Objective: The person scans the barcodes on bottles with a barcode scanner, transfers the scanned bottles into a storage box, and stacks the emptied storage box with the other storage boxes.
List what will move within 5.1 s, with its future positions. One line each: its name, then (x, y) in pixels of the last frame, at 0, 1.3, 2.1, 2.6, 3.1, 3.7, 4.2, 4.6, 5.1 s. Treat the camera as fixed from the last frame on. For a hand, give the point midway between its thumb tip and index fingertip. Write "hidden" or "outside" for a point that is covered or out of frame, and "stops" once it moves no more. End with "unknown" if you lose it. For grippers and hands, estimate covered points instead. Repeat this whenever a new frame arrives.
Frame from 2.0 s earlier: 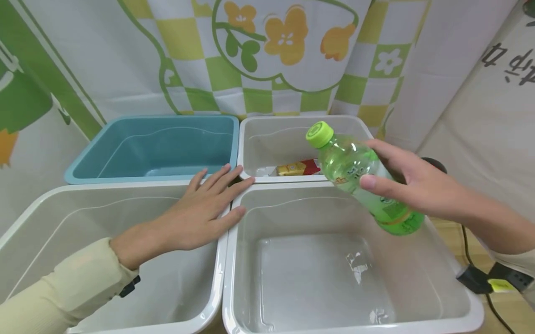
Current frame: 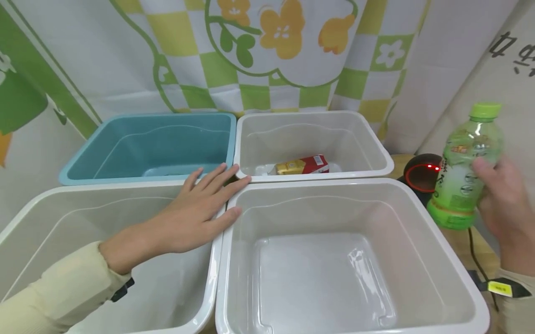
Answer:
right hand: (456, 152) (438, 156) (446, 153) (445, 155) (436, 158) (445, 149) (451, 153) (442, 157) (441, 157)

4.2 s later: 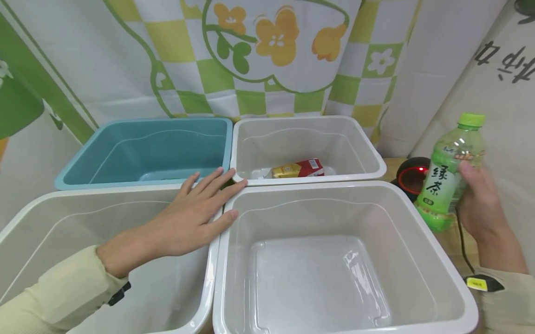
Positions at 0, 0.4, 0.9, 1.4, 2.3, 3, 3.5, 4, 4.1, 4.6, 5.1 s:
green tea bottle: (451, 174) (452, 177) (454, 177) (454, 175) (455, 178) (453, 178) (451, 176) (449, 177) (447, 177) (435, 178) (432, 176)
right hand: (440, 156) (432, 160) (431, 160) (444, 154) (438, 155) (437, 155) (441, 152) (440, 153) (437, 155) (422, 161) (415, 164)

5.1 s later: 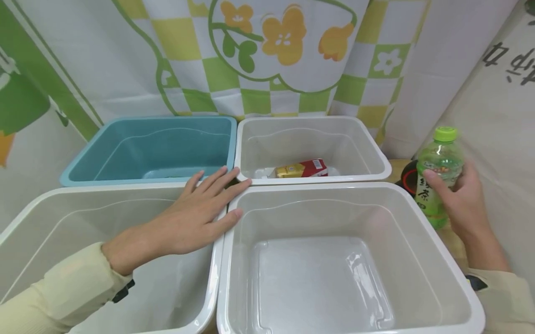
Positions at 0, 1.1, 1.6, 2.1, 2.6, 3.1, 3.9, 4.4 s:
green tea bottle: (438, 178) (450, 162) (417, 141) (383, 142) (363, 131) (339, 123) (271, 118) hidden
right hand: (421, 165) (438, 147) (407, 131) (368, 135) (352, 131) (328, 122) (267, 119) unknown

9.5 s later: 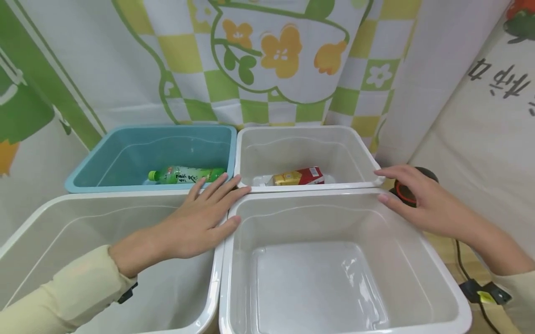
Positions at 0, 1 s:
left hand: (240, 200) (231, 210)
right hand: (367, 186) (382, 204)

